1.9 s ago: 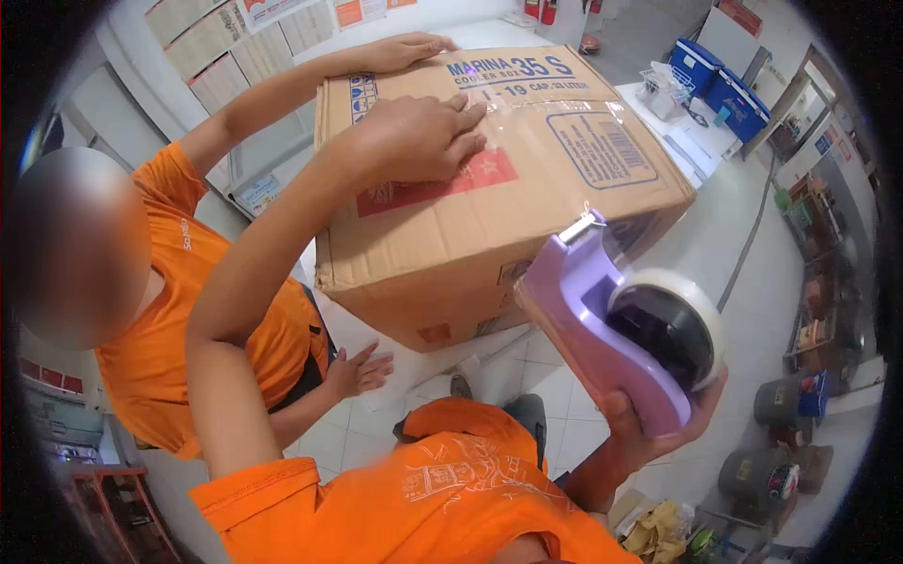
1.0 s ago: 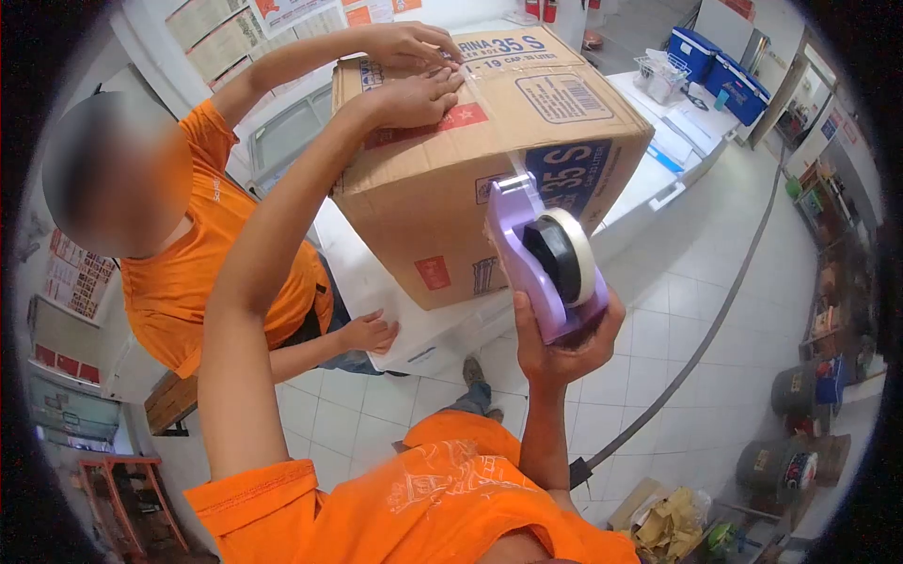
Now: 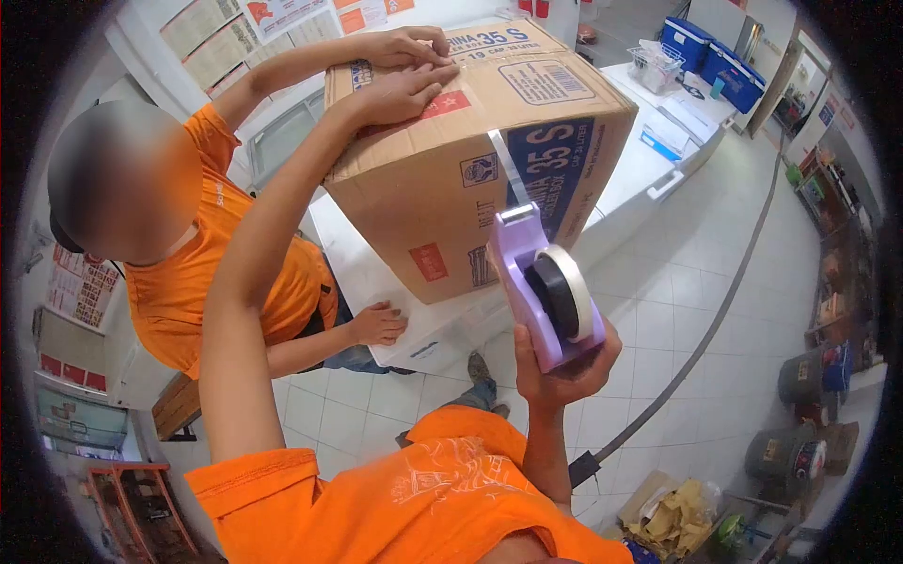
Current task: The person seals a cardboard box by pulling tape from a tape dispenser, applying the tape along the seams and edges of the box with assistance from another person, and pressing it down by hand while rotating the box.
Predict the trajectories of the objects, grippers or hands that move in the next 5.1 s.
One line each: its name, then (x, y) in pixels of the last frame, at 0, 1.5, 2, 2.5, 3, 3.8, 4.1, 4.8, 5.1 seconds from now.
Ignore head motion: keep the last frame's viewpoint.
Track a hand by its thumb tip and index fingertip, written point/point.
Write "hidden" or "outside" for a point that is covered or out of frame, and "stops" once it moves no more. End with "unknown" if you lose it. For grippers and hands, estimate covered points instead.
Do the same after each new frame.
purple tape dispenser: (546, 289) (568, 307) (577, 302) (572, 294) (588, 307) (604, 334) (622, 352) (644, 363) (626, 371)
left hand: (440, 88)/(455, 68) (546, 219)/(540, 225) (549, 216)/(551, 226) (546, 208)/(557, 218) (516, 221)/(515, 225) (495, 189)/(495, 196) (497, 216)/(493, 223) (552, 338)/(551, 319) (530, 369)/(530, 359)
right hand: (520, 331)/(591, 310) (543, 336)/(606, 327) (552, 337)/(619, 327) (550, 327)/(614, 319) (556, 342)/(627, 329) (580, 364)/(636, 362) (599, 382)/(653, 381) (629, 394)/(674, 388) (623, 399)/(658, 388)

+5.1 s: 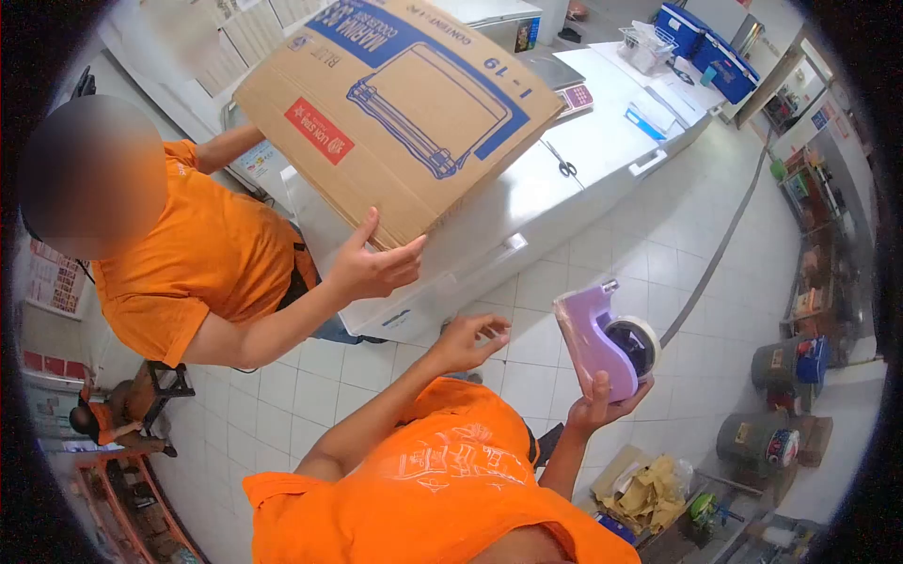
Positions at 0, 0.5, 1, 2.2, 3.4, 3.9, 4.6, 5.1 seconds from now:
cardboard cooler box carton: (402, 113) (402, 113) (402, 113) (361, 68) (354, 121) (365, 107) (376, 81) (410, 90)
purple tape dispenser: (607, 345) (614, 367) (614, 355) (621, 226) (597, 175) (593, 167) (605, 164) (605, 164)
left hand: (506, 340)/(505, 329) (478, 323)/(474, 322) (400, 272)/(388, 268) (357, 193)/(327, 181) (377, 245)/(355, 262) (309, 253)/(296, 254) (423, 87)/(396, 47) (525, 117)/(517, 74)
right hand: (604, 375)/(639, 365) (605, 395)/(632, 388) (601, 377)/(629, 371) (584, 191)/(607, 192) (588, 154)/(608, 154) (579, 145)/(591, 133) (527, 130)/(492, 133) (512, 186)/(487, 196)

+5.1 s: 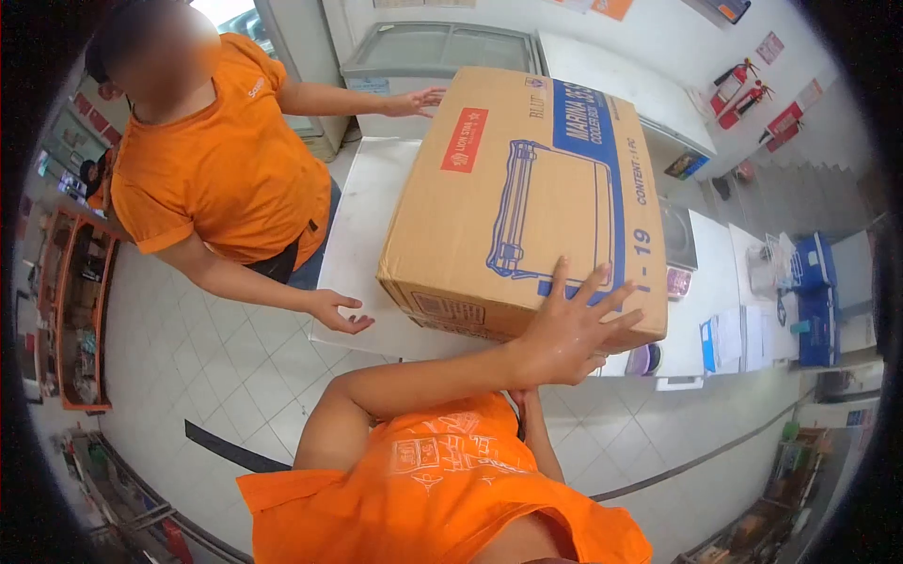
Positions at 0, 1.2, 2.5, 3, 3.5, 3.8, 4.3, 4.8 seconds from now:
cardboard cooler box carton: (529, 204) (530, 225) (556, 215) (579, 238) (626, 241) (580, 227) (583, 232) (565, 241)
left hand: (602, 357)/(641, 310) (543, 318)/(539, 273) (461, 287)/(448, 257) (403, 273)/(392, 261) (677, 342)/(664, 276) (683, 366)/(704, 326) (659, 377)/(678, 315) (463, 343)/(440, 299)
right hand: (549, 346)/(523, 331) (573, 172)/(561, 176) (645, 198)/(635, 187) (634, 326)/(649, 294) (634, 322)/(616, 310) (590, 335)/(569, 329) (658, 332)/(648, 325) (651, 331)/(651, 327)

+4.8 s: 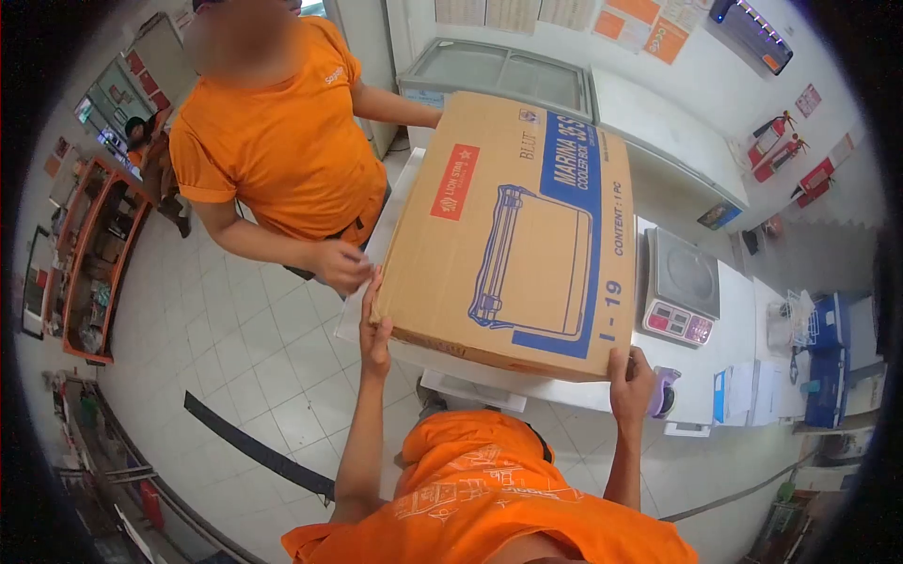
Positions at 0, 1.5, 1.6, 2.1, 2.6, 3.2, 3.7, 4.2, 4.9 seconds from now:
cardboard cooler box carton: (511, 237) (562, 260) (567, 267) (595, 278) (541, 247) (556, 248) (517, 239) (514, 251) (507, 260)
left hand: (388, 317)/(381, 276) (468, 297)/(471, 258) (470, 294)/(471, 255) (633, 343)/(648, 310) (504, 245)/(509, 211) (385, 275)/(407, 262) (407, 313)/(404, 290) (407, 332)/(411, 320) (402, 345)/(402, 334)
right hand: (613, 352)/(618, 352) (519, 402)/(522, 366) (531, 416)/(529, 391) (557, 431)/(554, 417) (583, 428)/(582, 413) (657, 348)/(638, 312) (588, 334)/(585, 322) (605, 341)/(592, 327) (602, 348)/(595, 332)

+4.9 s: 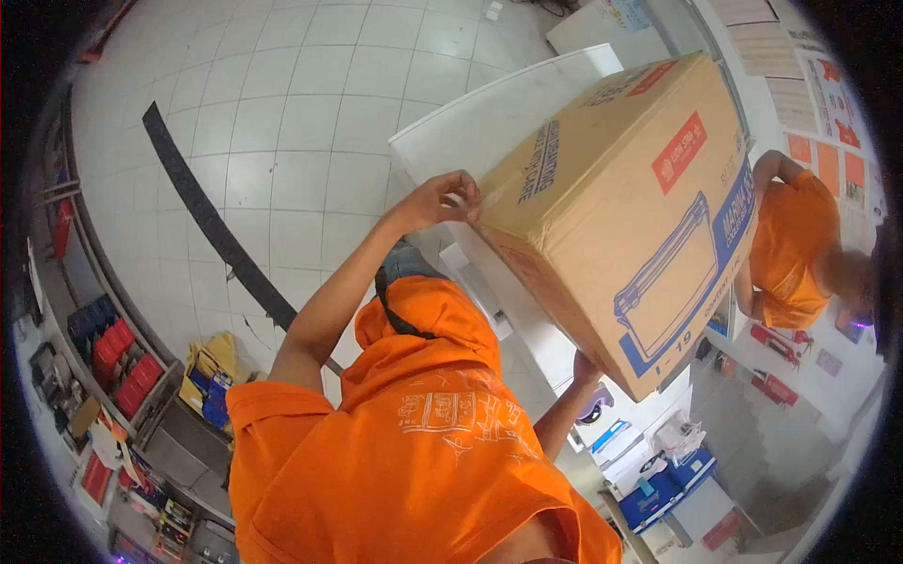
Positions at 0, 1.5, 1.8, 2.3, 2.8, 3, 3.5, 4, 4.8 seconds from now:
cardboard cooler box carton: (621, 226) (684, 196) (692, 205) (694, 214) (696, 220) (699, 224) (705, 236) (696, 234) (696, 233)
left hand: (473, 216)/(479, 201) (597, 127)/(619, 84) (607, 113)/(626, 85) (610, 118)/(627, 90) (622, 121)/(627, 93) stops
right hand: (601, 349)/(603, 328) (650, 320)/(682, 327) (650, 325)/(682, 333) (653, 328)/(683, 337) (652, 332)/(682, 340) (652, 333)/(684, 341) stops

